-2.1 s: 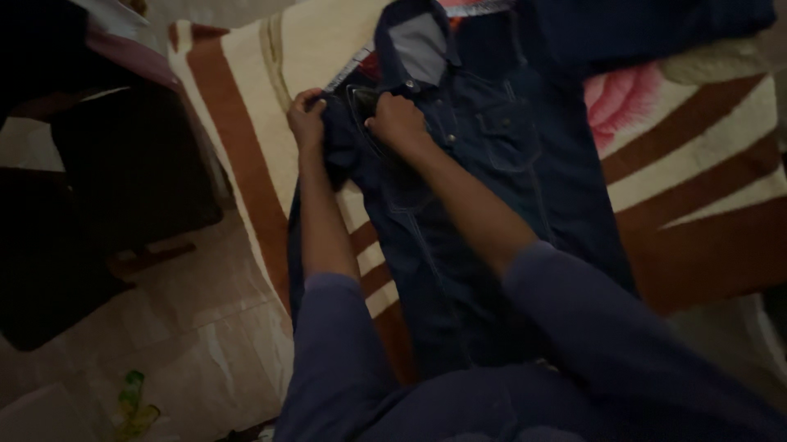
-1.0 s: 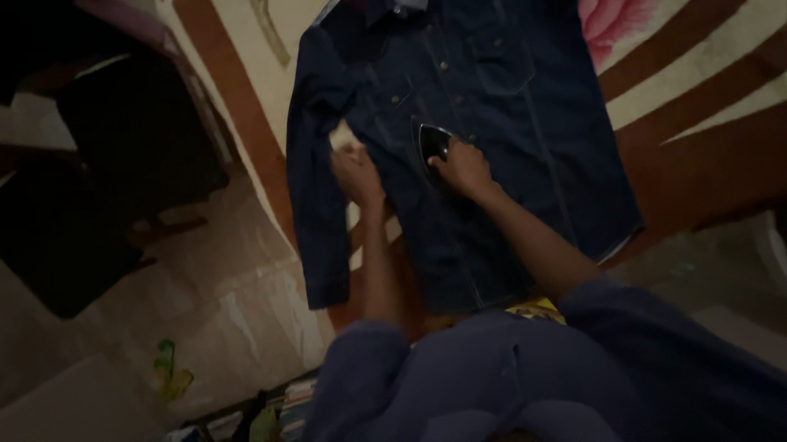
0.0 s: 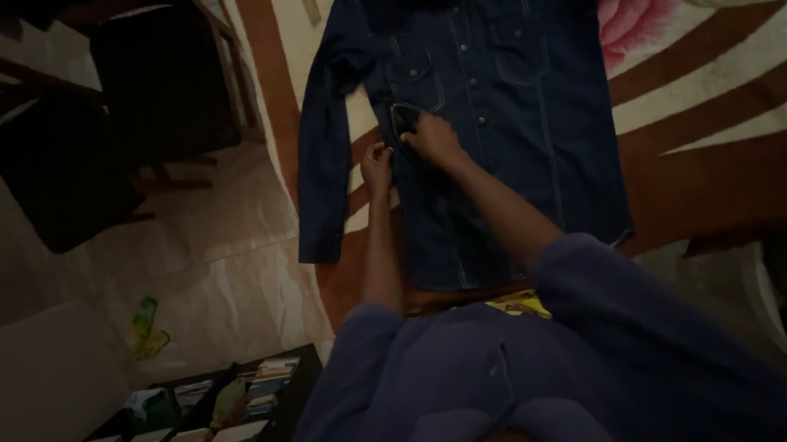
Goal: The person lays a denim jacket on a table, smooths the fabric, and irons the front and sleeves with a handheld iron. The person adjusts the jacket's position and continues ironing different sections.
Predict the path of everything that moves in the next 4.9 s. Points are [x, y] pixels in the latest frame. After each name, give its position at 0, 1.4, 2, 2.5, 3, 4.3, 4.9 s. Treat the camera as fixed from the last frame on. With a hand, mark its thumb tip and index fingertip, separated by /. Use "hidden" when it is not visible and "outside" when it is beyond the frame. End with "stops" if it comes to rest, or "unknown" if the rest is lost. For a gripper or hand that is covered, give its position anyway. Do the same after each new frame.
black clothes iron: [412, 133] [449, 191] [444, 224] [421, 212] [469, 266] [514, 298] [503, 288]
dark blue denim jacket: [483, 120] [486, 152] [491, 163] [488, 188] [500, 190] [511, 206] [517, 209]
left hand: [391, 147]/[385, 145] [408, 211]/[404, 208] [405, 222]/[403, 223] [404, 228]/[400, 228] [410, 233]/[405, 230] [414, 280]/[416, 267] [433, 284]/[428, 271]
right hand: [404, 141]/[422, 129] [441, 193]/[456, 181] [438, 234]/[449, 217] [413, 214]/[429, 203] [461, 265]/[479, 251] [503, 295]/[517, 276] [490, 290]/[504, 268]

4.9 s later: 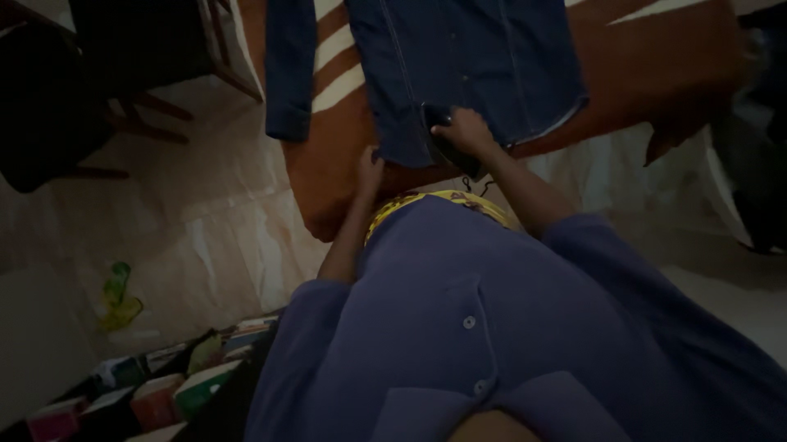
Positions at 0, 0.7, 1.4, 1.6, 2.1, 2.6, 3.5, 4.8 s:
black clothes iron: [448, 136] [415, 123] [390, 92] [385, 74] [397, 127] [391, 88] outside outside
dark blue denim jacket: [457, 52] [460, 55] [451, 28] [446, 18] [440, 6] outside outside outside
left hand: [384, 151]/[379, 140] [384, 154]/[385, 148] [384, 154]/[385, 149] [382, 154]/[381, 148] [381, 149]/[380, 147] [384, 141]/[382, 141] outside [306, 58]/[291, 46]
right hand: [434, 135]/[449, 120] [405, 123]/[420, 111] [380, 85]/[400, 88] [372, 62]/[392, 69] [387, 121]/[405, 112] [380, 80]/[402, 75] outside outside

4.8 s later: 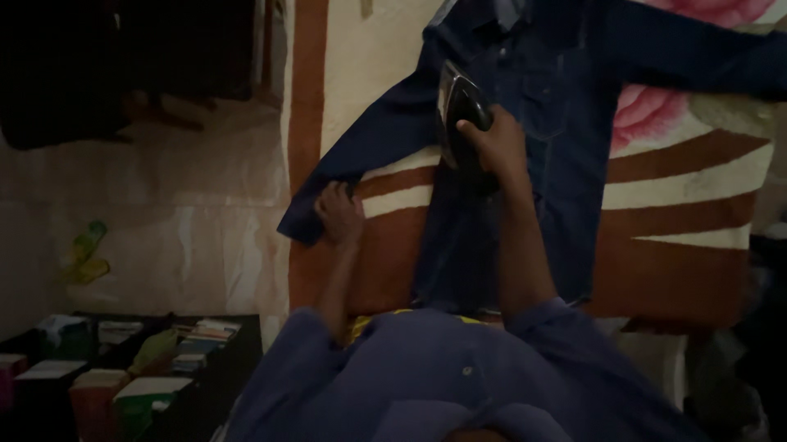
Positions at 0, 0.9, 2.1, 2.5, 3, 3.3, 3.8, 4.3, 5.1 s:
black clothes iron: [465, 126] [429, 192] [405, 222] [423, 159] [406, 174] [422, 104] [400, 136] [410, 126] [411, 143]
dark blue denim jacket: [523, 135] [493, 177] [501, 186] [503, 181] [506, 164] [504, 163] [504, 165] [509, 170] [510, 172]
left hand: [354, 196]/[344, 183] [373, 269]/[366, 261] [362, 237]/[353, 232] [362, 255]/[355, 238] [372, 155]/[366, 154] [365, 150]/[364, 156] [367, 157]/[366, 158] [361, 146]/[362, 149] [361, 162]/[360, 171]
right hand: [460, 124]/[478, 119] [423, 196]/[443, 182] [395, 208]/[416, 207] [415, 134]/[431, 147] [395, 157]/[420, 161] [413, 81]/[434, 93] [391, 129]/[414, 132] [398, 119]/[417, 124] [396, 142]/[414, 140]

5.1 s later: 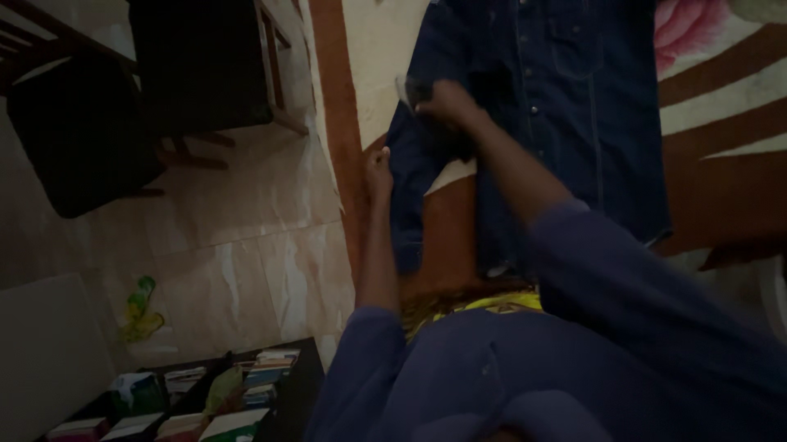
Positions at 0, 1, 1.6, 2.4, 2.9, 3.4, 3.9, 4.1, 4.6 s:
black clothes iron: [432, 110] [413, 167] [417, 165] [402, 175] [406, 180] [410, 204] [403, 218] [402, 218] [412, 231]
dark blue denim jacket: [541, 110] [539, 124] [545, 120] [528, 109] [533, 114] [541, 122] [541, 118] [538, 119] [541, 133]
left hand: [386, 144]/[385, 155] [362, 174]/[366, 184] [387, 224]/[367, 214] [404, 255]/[401, 257] [409, 267]/[399, 273] [391, 254]/[367, 261] [391, 239]/[367, 246] [385, 245]/[365, 245] [382, 251]/[364, 252]
right hand: [417, 113]/[434, 107] [405, 176]/[411, 162] [414, 174]/[416, 163] [394, 178]/[397, 165] [400, 185]/[402, 178] [401, 214]/[401, 201] [403, 231]/[397, 214] [401, 230]/[399, 216] [409, 241]/[404, 228]

